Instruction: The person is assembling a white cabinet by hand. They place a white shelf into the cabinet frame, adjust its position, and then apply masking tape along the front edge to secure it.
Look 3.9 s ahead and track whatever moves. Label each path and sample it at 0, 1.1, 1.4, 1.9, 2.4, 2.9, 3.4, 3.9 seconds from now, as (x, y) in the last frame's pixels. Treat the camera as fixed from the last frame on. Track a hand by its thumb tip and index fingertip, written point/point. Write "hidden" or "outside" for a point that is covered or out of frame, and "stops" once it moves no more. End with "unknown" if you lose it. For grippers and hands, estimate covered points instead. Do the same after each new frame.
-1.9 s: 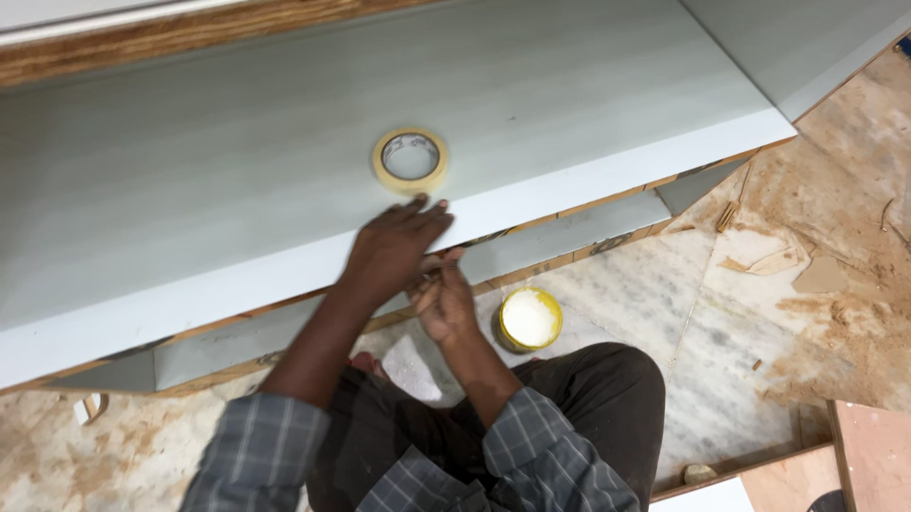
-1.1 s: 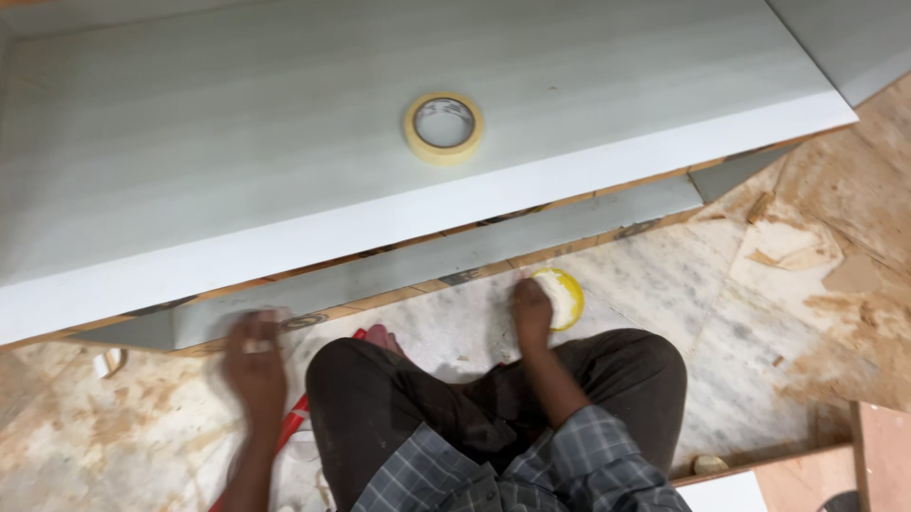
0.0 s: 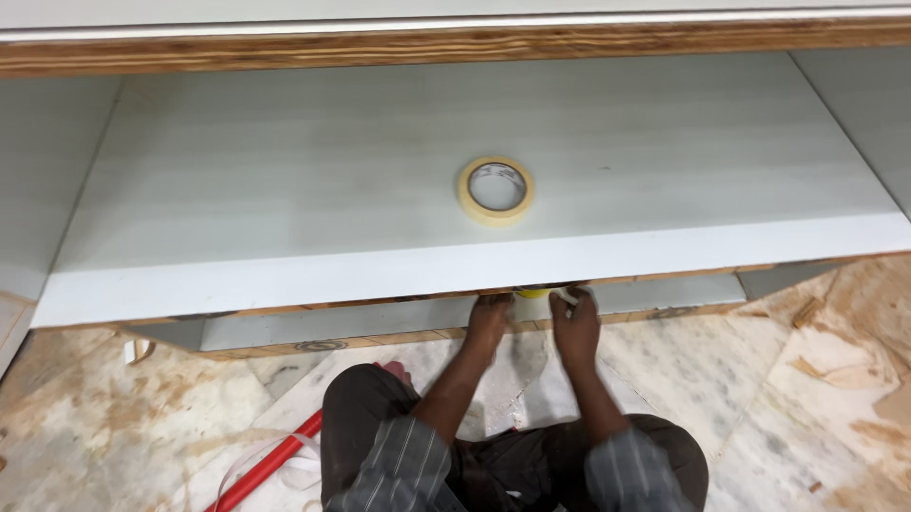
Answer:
yellow glue tub: (532, 290) (547, 264) stops
left hand: (509, 296)/(503, 293) (169, 393)/(238, 317) (138, 415)/(179, 347) (100, 356)/(104, 343) (87, 314)/(89, 304) (93, 315)/(89, 313) (111, 321)/(119, 319) (226, 346)/(255, 329)
right hand: (555, 295)/(569, 289) (338, 477)/(277, 446) (295, 462)/(240, 418) (196, 428)/(208, 409) (126, 318)/(113, 304) (127, 320)/(91, 295) (169, 319)/(145, 307) (309, 305)/(324, 332)

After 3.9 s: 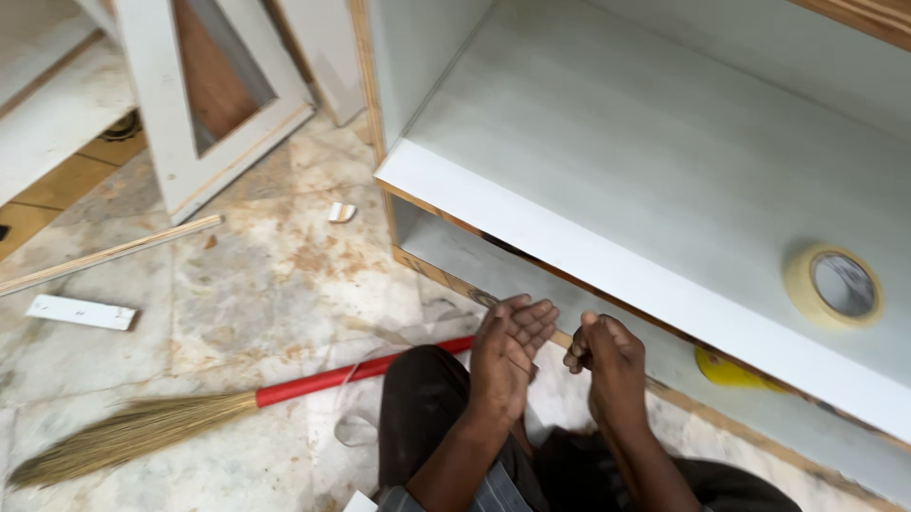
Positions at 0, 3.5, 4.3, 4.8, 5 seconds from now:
left hand: (502, 305)/(527, 301) (358, 383)/(364, 323) (347, 339)/(343, 306) (464, 388)/(447, 336) (459, 335)/(436, 298)

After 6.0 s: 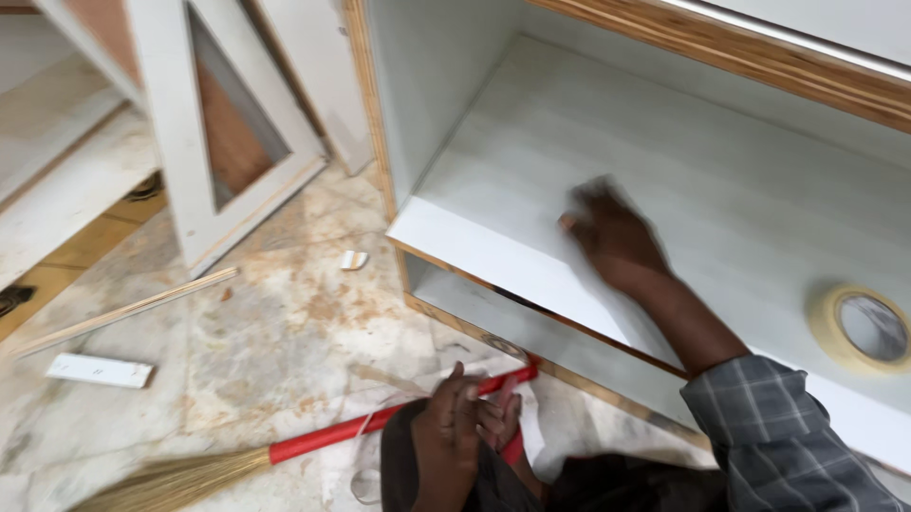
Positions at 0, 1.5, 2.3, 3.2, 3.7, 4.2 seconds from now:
masking tape roll: (863, 329) (424, 411) (299, 297) (321, 285) (317, 282) (330, 278)
left hand: (473, 389)/(482, 381) (492, 420)/(475, 377) (391, 308)/(379, 265) (389, 280)/(394, 265) (386, 283)/(392, 267) (396, 276)/(395, 257)
right hand: (554, 234)/(559, 202) (498, 377)/(497, 355) (410, 278)/(421, 275) (438, 211)/(447, 216) stops

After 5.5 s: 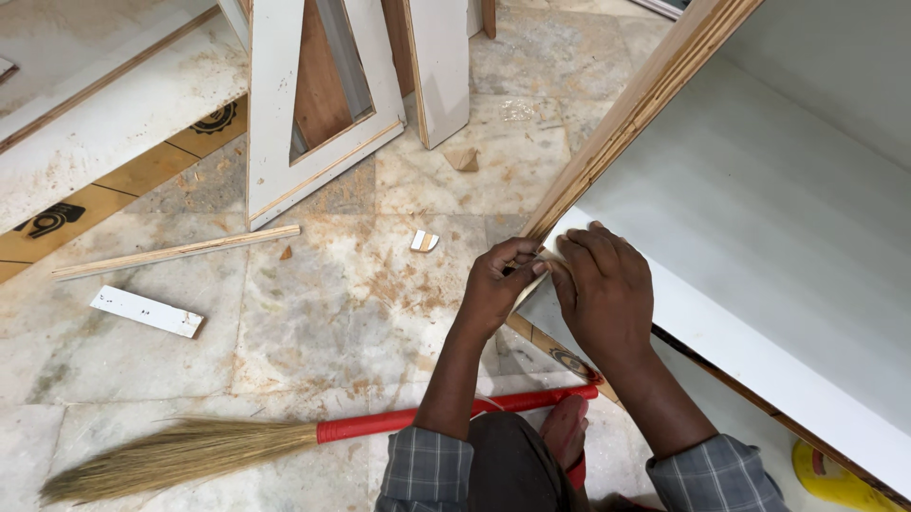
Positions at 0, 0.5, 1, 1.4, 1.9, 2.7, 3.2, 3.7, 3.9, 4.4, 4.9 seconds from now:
masking tape roll: (527, 287) (533, 292) (509, 288) (519, 289) hidden hidden (555, 323) (555, 377) (556, 390) (560, 410) (565, 411)
left hand: (541, 266)/(541, 247) (535, 263)/(526, 239) (522, 258)/(530, 222) (527, 257)/(552, 236) (536, 254)/(548, 243) (554, 256)/(547, 253) (556, 250)/(551, 249) (504, 261)/(519, 262) (502, 242)/(524, 240) (546, 220)/(526, 221) (505, 258)/(507, 257)
right hand: (550, 268)/(560, 242) (535, 306)/(553, 290) (531, 263)/(530, 261) (533, 261)/(532, 257) (542, 270)/(552, 260) (556, 283)/(557, 273) (589, 294)/(579, 290) (572, 358)/(569, 342) (569, 369)/(566, 351) (565, 385)/(562, 368) (568, 393)/(567, 372)

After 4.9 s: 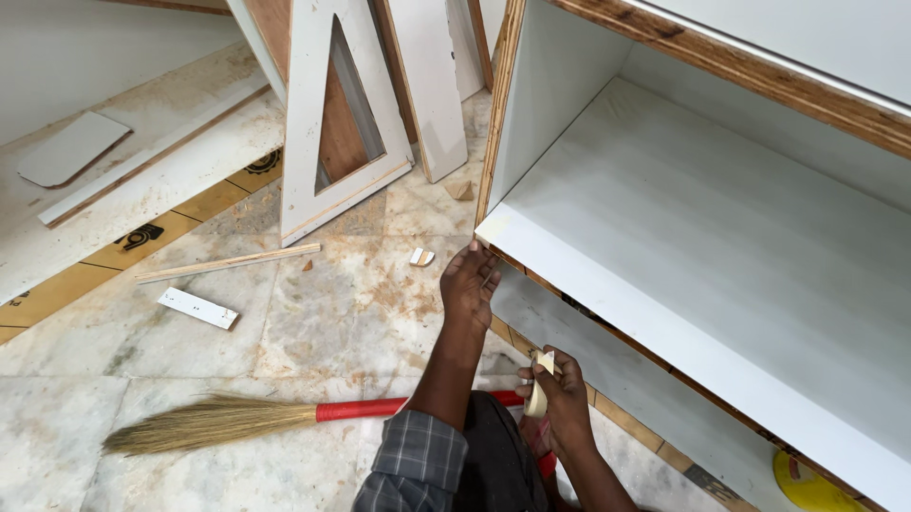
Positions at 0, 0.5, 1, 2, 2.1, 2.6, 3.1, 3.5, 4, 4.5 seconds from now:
masking tape roll: (538, 384) (535, 394) (516, 341) (480, 317) (478, 318) (475, 315) (477, 313) (490, 303) hidden hidden
left hand: (475, 239)/(482, 243) (474, 236)/(480, 245) (517, 313)/(515, 303) (537, 235)/(534, 234) (537, 235)/(534, 233) (534, 234)/(533, 234) (542, 232)/(547, 205) (528, 250)/(532, 231) (517, 246)/(528, 232) (523, 242)/(536, 227)
right hand: (539, 365)/(543, 352) (534, 374)/(540, 361) (510, 346)/(528, 310) (498, 288)/(498, 289) (497, 286)/(499, 288) (497, 283)/(496, 286) (503, 283)/(498, 290) (510, 279)/(506, 282) (537, 277)/(538, 273) (550, 291)/(554, 281)

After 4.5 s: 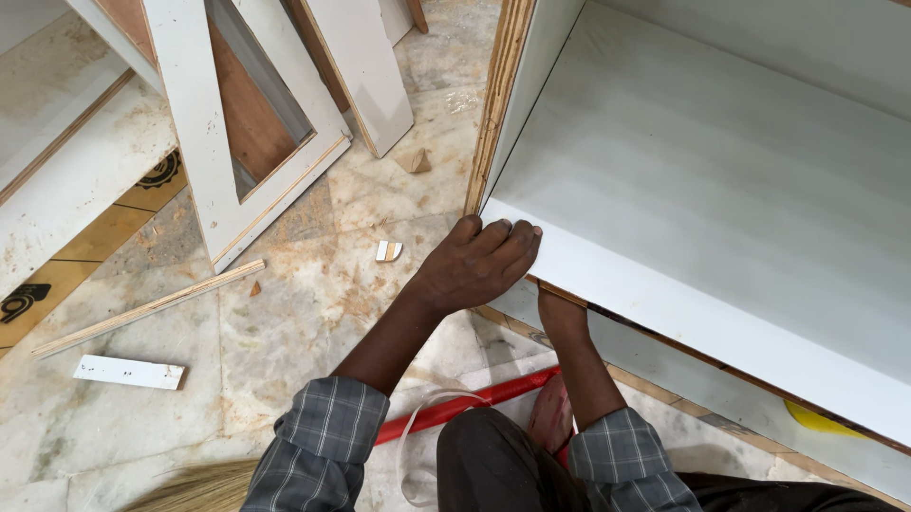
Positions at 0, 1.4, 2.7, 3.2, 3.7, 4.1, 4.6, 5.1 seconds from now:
masking tape roll: hidden (522, 363) (525, 335) (517, 315) (527, 320) (535, 325) (543, 330) (572, 413)
left hand: (520, 253)/(533, 232) (545, 308)/(531, 306) (579, 262)/(591, 209) (559, 274)/(560, 242) (544, 281)/(563, 252) (547, 277)/(558, 255) (550, 263)/(555, 260) (588, 386)/(572, 373)
right hand: (542, 274)/(544, 261) (528, 357)/(552, 315) (542, 315)/(547, 297) (537, 294)/(531, 290) (549, 286)/(548, 277) (553, 287)/(556, 277) (568, 308)/(559, 297) (564, 414)/(581, 349)

